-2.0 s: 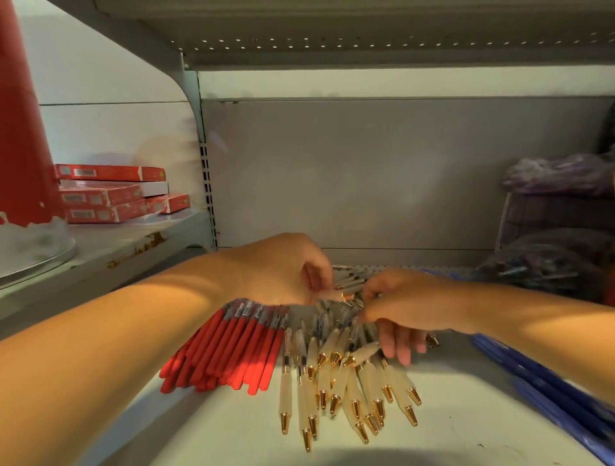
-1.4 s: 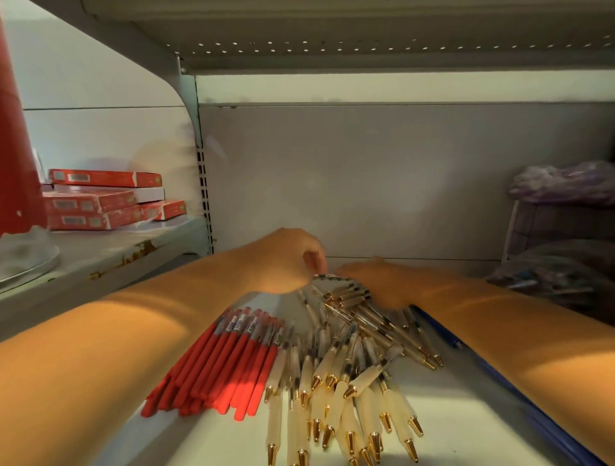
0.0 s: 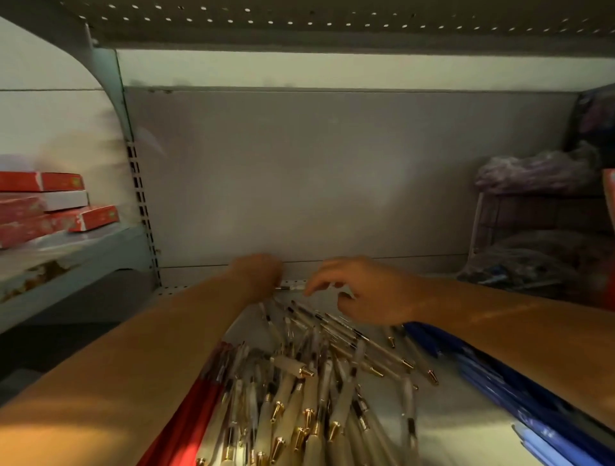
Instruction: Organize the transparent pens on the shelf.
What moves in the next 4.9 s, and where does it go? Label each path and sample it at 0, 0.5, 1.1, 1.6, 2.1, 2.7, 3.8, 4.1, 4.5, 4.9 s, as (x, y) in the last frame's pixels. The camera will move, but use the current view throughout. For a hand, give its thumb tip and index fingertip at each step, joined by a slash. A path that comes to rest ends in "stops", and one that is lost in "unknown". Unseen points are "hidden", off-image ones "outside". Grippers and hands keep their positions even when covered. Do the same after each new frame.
bunch of transparent gold-tipped pens: (312, 394) (308, 397) (313, 412) (314, 411) (313, 406) (318, 405) (320, 421) (320, 423) (323, 424) (329, 427)
left hand: (266, 281)/(271, 281) (253, 256)/(259, 262) (294, 332)/(310, 341) (273, 352)/(310, 347) (256, 303)/(286, 294) (286, 322)/(302, 318) (334, 305)/(321, 320) (342, 320)/(346, 324) (356, 345)/(365, 352) (340, 371)/(354, 373)
right hand: (341, 297)/(304, 289) (292, 321)/(310, 307) (318, 336)/(331, 332) (315, 311)/(332, 320) (327, 307)/(336, 317) (334, 347)/(349, 348) (312, 356)/(335, 379) (319, 304)/(338, 344) (332, 277)/(350, 309) (387, 361)/(366, 339)

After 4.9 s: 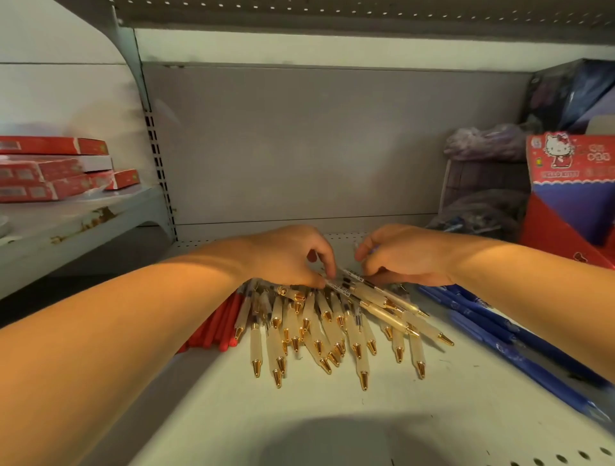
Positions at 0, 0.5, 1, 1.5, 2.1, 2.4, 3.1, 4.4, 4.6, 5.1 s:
left hand: (329, 281)/(339, 278) (313, 258)/(329, 264) (376, 283)/(371, 273) (380, 284)/(377, 282) (280, 246)/(262, 251) (287, 255)/(282, 259) (304, 261)/(300, 262) (325, 272)/(309, 267) (325, 281)/(306, 274) (368, 281)/(334, 260)
right hand: (363, 276)/(349, 263) (382, 294)/(401, 307) (372, 293)/(357, 294) (371, 252)/(378, 259) (366, 270)/(372, 266) (362, 273)/(362, 266) (360, 268)/(363, 270) (358, 278)/(365, 279) (359, 281)/(362, 272) (371, 292)/(376, 296)

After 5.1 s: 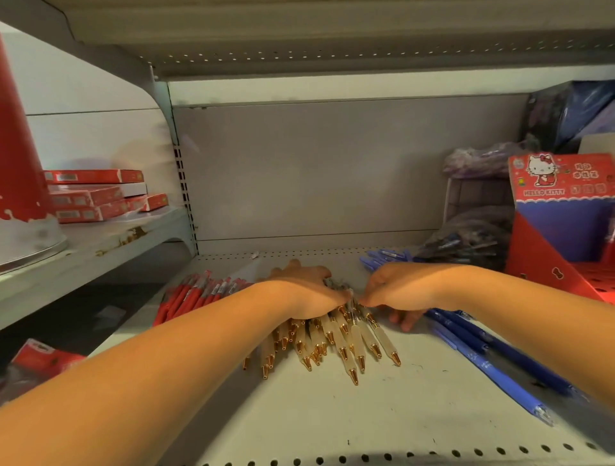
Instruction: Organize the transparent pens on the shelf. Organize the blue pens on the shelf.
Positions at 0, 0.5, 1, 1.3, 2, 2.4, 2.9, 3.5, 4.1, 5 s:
bunch of transparent gold-tipped pens: (317, 331) (308, 331) (304, 332) (307, 331) (311, 330) (341, 328) stops
bunch of blue pens: (461, 329) (461, 329) (461, 329) (461, 329) (461, 329) (453, 318) (495, 305) (491, 311) (448, 293) (406, 296)
left hand: (356, 291)/(330, 273) (328, 288)/(313, 305) (336, 285)/(320, 275) (325, 288)/(315, 276) (332, 281)/(318, 297) (425, 335)/(414, 315) (577, 423)/(509, 371) (474, 366)/(451, 335) (425, 341)/(414, 327) (360, 262)/(348, 263)
right hand: (359, 302)/(364, 306) (348, 394)/(330, 321) (318, 370)/(305, 303) (330, 302)/(320, 286) (348, 281)/(339, 278) (468, 312)/(469, 319) (487, 338)/(479, 334) (543, 425)/(467, 341) (430, 353)/(443, 333) (396, 257)/(400, 250)

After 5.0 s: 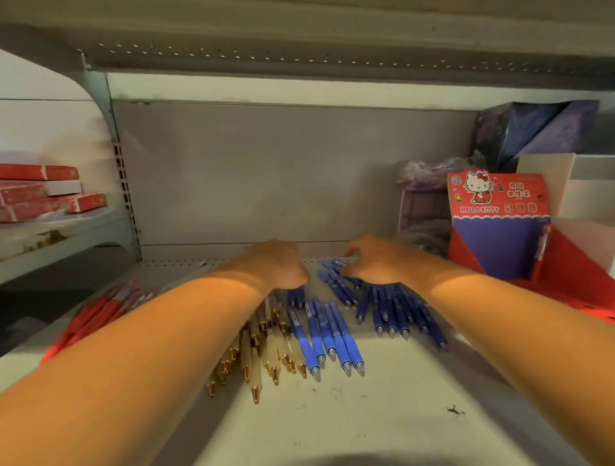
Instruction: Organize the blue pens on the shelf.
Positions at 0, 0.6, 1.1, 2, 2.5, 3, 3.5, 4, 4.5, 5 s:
bunch of blue pens: (341, 312) (335, 317) (332, 321) (331, 328) (342, 334) (339, 337) (331, 337) (335, 341) (345, 343) (348, 340)
left hand: (303, 274)/(290, 275) (310, 289)/(297, 273) (312, 274)/(306, 272) (317, 301)/(309, 301) (324, 289)/(311, 300) (350, 295)/(323, 281) (347, 295)/(326, 284) (352, 308)/(334, 296) (356, 328)/(346, 305) (379, 302)/(365, 308)
right hand: (339, 269)/(346, 262) (335, 291)/(347, 287) (325, 295)/(337, 267) (341, 289)/(350, 294) (349, 299)/(347, 306) (347, 319)/(352, 325) (347, 301)/(341, 306) (363, 309)/(380, 317) (354, 325)/(364, 327) (380, 306)/(366, 315)

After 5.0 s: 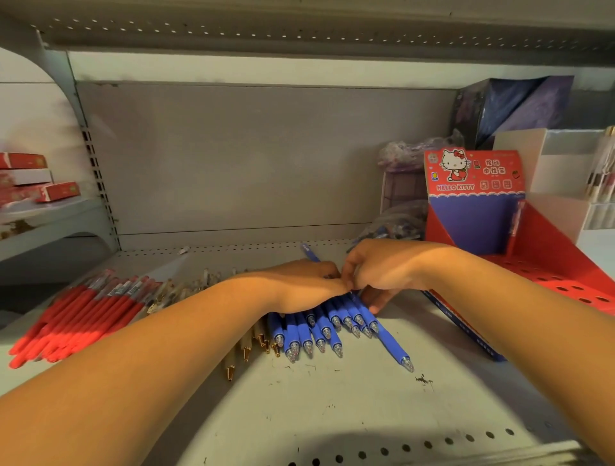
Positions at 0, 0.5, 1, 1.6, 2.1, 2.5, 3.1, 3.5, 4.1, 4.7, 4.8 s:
bunch of transparent gold-tipped pens: (245, 341) (245, 341) (245, 341) (245, 341) (245, 341) (245, 341) (245, 341) (245, 341) (245, 341) (198, 328) (199, 325)
bunch of blue pens: (325, 319) (326, 325) (328, 324) (326, 315) (323, 312) (320, 312) (322, 317) (317, 319) (303, 314) (295, 289) (295, 289)
left hand: (355, 281)/(343, 288) (351, 303)/(351, 288) (356, 296)/(350, 283) (332, 273)/(314, 268) (308, 266)/(288, 277) (305, 257)/(295, 263) (334, 279)/(323, 277) (334, 271)/(321, 265) (291, 251)/(293, 249) (254, 267)/(252, 271) (249, 258)/(248, 262)
right hand: (357, 285)/(343, 294) (383, 345)/(376, 314) (360, 296)/(352, 293) (359, 278)/(357, 284) (313, 268)/(316, 273) (316, 277)/(310, 279) (350, 364)/(323, 287) (332, 371)/(320, 287) (308, 358)/(315, 300) (209, 381)/(214, 323) (212, 384)/(215, 326)

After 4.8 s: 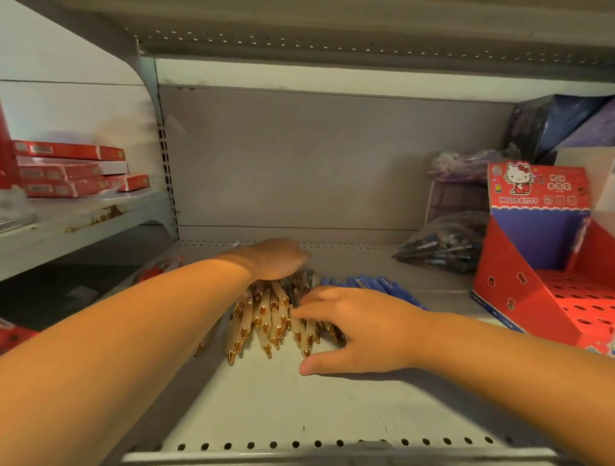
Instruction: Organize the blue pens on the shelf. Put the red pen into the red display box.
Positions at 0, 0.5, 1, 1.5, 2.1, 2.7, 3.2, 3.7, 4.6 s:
bunch of red pens: (156, 271) (156, 271) (156, 271) (156, 271) (156, 271) (156, 271) (137, 308) (138, 304) (116, 299)
left hand: (308, 254)/(303, 259) (317, 258)/(314, 252) (323, 267)/(319, 256) (317, 272)/(322, 270) (322, 266)/(325, 269) (156, 256)/(146, 266) (166, 281)/(139, 308) (167, 285)/(163, 297) (152, 296)/(140, 307)
right hand: (297, 364)/(289, 314) (298, 360)/(262, 304) (294, 360)/(271, 316) (306, 329)/(300, 312) (288, 341)/(289, 308) (206, 283)/(218, 280) (186, 290)/(174, 294) (197, 275)/(179, 291) (165, 277)/(185, 266)

